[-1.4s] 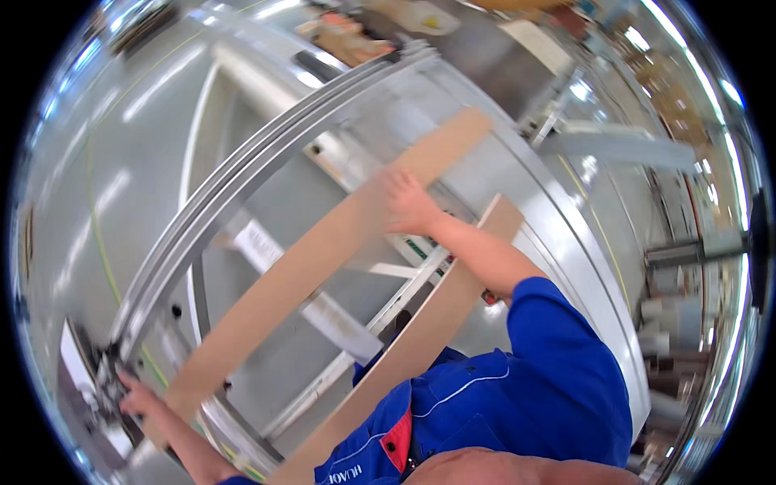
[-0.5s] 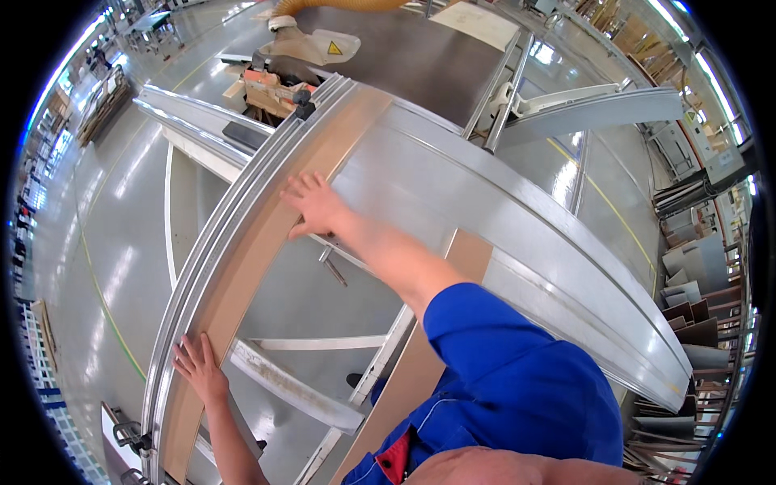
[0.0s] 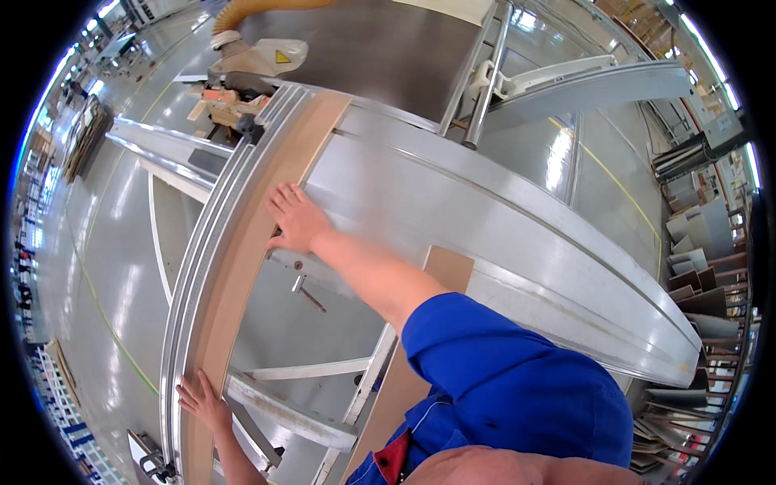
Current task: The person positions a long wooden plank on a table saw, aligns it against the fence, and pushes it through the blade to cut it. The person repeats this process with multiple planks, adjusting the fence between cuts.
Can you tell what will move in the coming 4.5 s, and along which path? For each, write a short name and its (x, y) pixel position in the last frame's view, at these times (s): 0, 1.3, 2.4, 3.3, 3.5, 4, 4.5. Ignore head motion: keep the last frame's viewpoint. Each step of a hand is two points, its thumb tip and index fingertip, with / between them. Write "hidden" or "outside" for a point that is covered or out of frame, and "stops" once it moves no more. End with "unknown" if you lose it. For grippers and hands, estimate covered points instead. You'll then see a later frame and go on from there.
long wooden plank: (252, 240) (245, 226) (246, 261) (245, 285) (242, 320) (218, 389) hidden
sliding saw table with aluminium fence: (297, 279) (284, 286) (288, 307) (310, 287) (294, 318) stops
small wooden offcut: hidden hidden (407, 136) (409, 106) (391, 47) stops
left hand: (213, 402)/(197, 372) (226, 335)/(179, 294) (233, 330)/(183, 298) (219, 339)/(189, 354) (223, 410)/(227, 407) (210, 474)/(200, 466) unknown
right hand: (270, 245)/(271, 197) (262, 245)/(260, 213) (268, 250)/(268, 213) (421, 111)/(423, 107) (387, 103)/(388, 90) (295, 233)/(263, 194) (281, 477)/(237, 398)

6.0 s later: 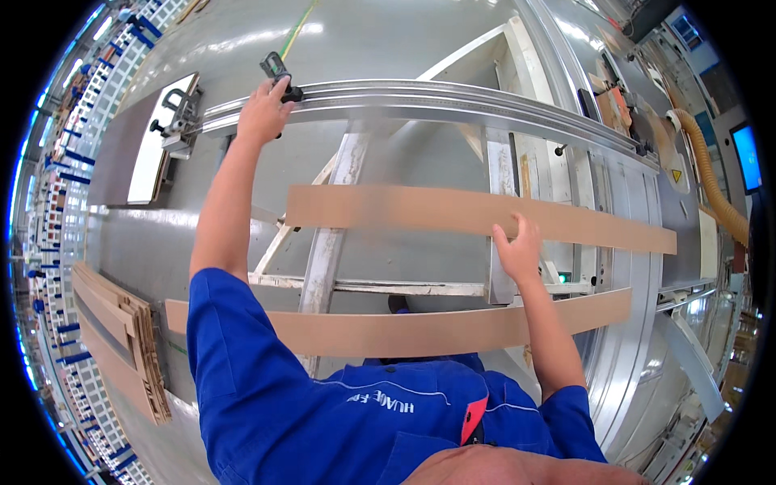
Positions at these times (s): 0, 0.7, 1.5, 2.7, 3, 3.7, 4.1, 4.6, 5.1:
long wooden plank: (497, 216) (470, 217) (449, 218) (449, 218) (449, 218) (449, 218) (485, 219) (497, 216) (515, 182)
metal flip stop with black knob: (283, 82) (283, 79) (315, 91) (298, 95) (298, 95) (292, 91) (286, 100) (295, 108) (309, 106)
left hand: (293, 103)/(288, 84) (293, 72)/(281, 74) (286, 109)/(285, 91) (283, 107)/(286, 91) (283, 107)/(286, 92) (286, 79)/(277, 75) (295, 121)/(285, 111) (300, 144)/(281, 136) (428, 197)/(438, 166)
right hand: (496, 229)/(511, 217) (493, 225)/(516, 199) (500, 228)/(521, 204) (316, 87)/(305, 76) (309, 85)/(309, 79) (358, 151)/(352, 116) (532, 240)/(553, 213) (553, 241)/(569, 216) (562, 206)/(577, 185)

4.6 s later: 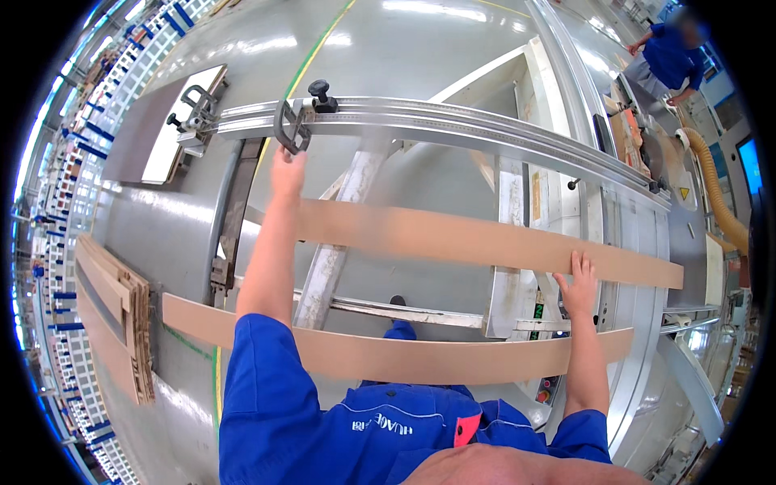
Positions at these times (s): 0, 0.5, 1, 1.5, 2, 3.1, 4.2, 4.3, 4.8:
long wooden plank: (503, 245) (527, 213) (518, 176) (525, 177) (554, 186) (550, 184) (570, 195) stops
sliding saw table with aluminium fence: (503, 224) (503, 224) (503, 224) (503, 224) (511, 238) (508, 239) (517, 239) stops
left hand: (306, 154)/(288, 143) (432, 221)/(445, 189) (421, 170)/(427, 151) (405, 166)/(410, 149) (491, 186)/(490, 126) (496, 192)/(495, 126) (500, 194)/(499, 126) (500, 195)/(498, 127) (499, 193)/(506, 138)
right hand: (558, 276)/(578, 252) (571, 240)/(589, 219) (559, 208)/(576, 188) (557, 206)/(580, 188) (560, 206)/(578, 202) (556, 206)/(577, 197) (560, 208)/(586, 190) (568, 219)/(588, 199) (593, 431)/(604, 434)

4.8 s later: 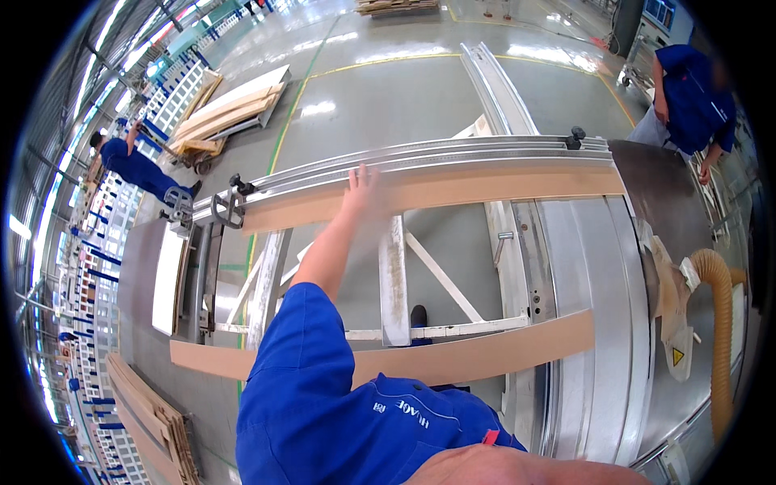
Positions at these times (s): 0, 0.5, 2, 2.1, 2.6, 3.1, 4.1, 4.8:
long wooden plank: (430, 190) (442, 193) (479, 228) stops
long wooden plank: (388, 366) (388, 366) (372, 358) (371, 358) (353, 361) (329, 343) (322, 320) (354, 296)
sliding saw table with aluminium fence: (424, 249) (426, 246) (419, 252) (414, 254) (414, 250) (414, 250) (414, 250) (409, 241)
metal flip stop with black knob: (230, 202) (230, 202) (230, 202) (230, 202) (230, 202) (230, 202) (229, 178) (238, 190)
left hand: (387, 215)/(376, 168) (423, 202)/(426, 189) (411, 388)/(428, 340) (410, 386)/(428, 340) (296, 387)/(297, 345) (282, 359)/(291, 321) (221, 175)/(217, 170) (336, 359)/(330, 326)
right hand: (588, 435)/(604, 437) (550, 432)/(562, 433) (533, 436)/(541, 434) (522, 439)/(530, 435) (451, 401)/(465, 369) (442, 365)/(434, 318) (446, 350)/(475, 335) (441, 354)/(455, 334)

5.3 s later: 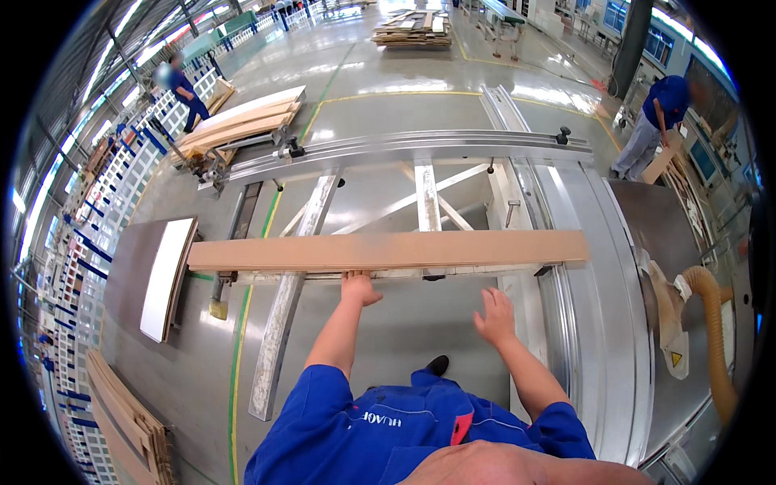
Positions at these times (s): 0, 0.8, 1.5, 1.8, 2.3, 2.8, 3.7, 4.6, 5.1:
long wooden plank: (388, 250) (388, 250) (403, 277) (401, 284) (410, 289) (459, 256) (479, 205) (468, 206) (463, 188)
sliding saw table with aluminium fence: (430, 212) (438, 216) (442, 218) (442, 214) (450, 207) (479, 195) (479, 195) (512, 204) (496, 191)
left hand: (379, 296)/(364, 265) (378, 301)/(373, 272) (390, 323)/(383, 296) (362, 297)/(355, 251) (352, 288)/(353, 249) (434, 239)/(431, 207) (453, 186)/(456, 168) (490, 188)/(489, 145) unknown
right hand: (479, 315)/(486, 292) (460, 294)/(470, 268) (485, 292)/(487, 249) (487, 278)/(492, 239) (496, 274)/(499, 232) (555, 234)/(554, 198) (547, 186)/(553, 167) (548, 189)/(554, 169) (540, 168)/(546, 153)

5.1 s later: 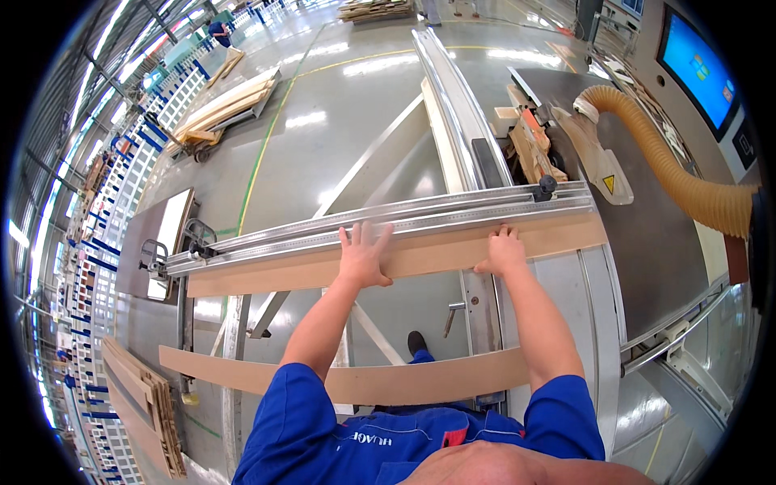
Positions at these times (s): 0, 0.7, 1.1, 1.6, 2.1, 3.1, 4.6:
long wooden plank: (398, 259) (399, 214) (401, 192) (416, 187) (418, 200) (373, 213) (287, 271)
sliding saw table with aluminium fence: (412, 303) (415, 264) (412, 249) (412, 260) stops
right hand: (481, 271)/(500, 237) (476, 223)/(491, 193) (469, 202)/(480, 178) (466, 200)/(482, 171) (468, 221)/(479, 200) (527, 203)/(543, 180) (337, 294)/(334, 272)

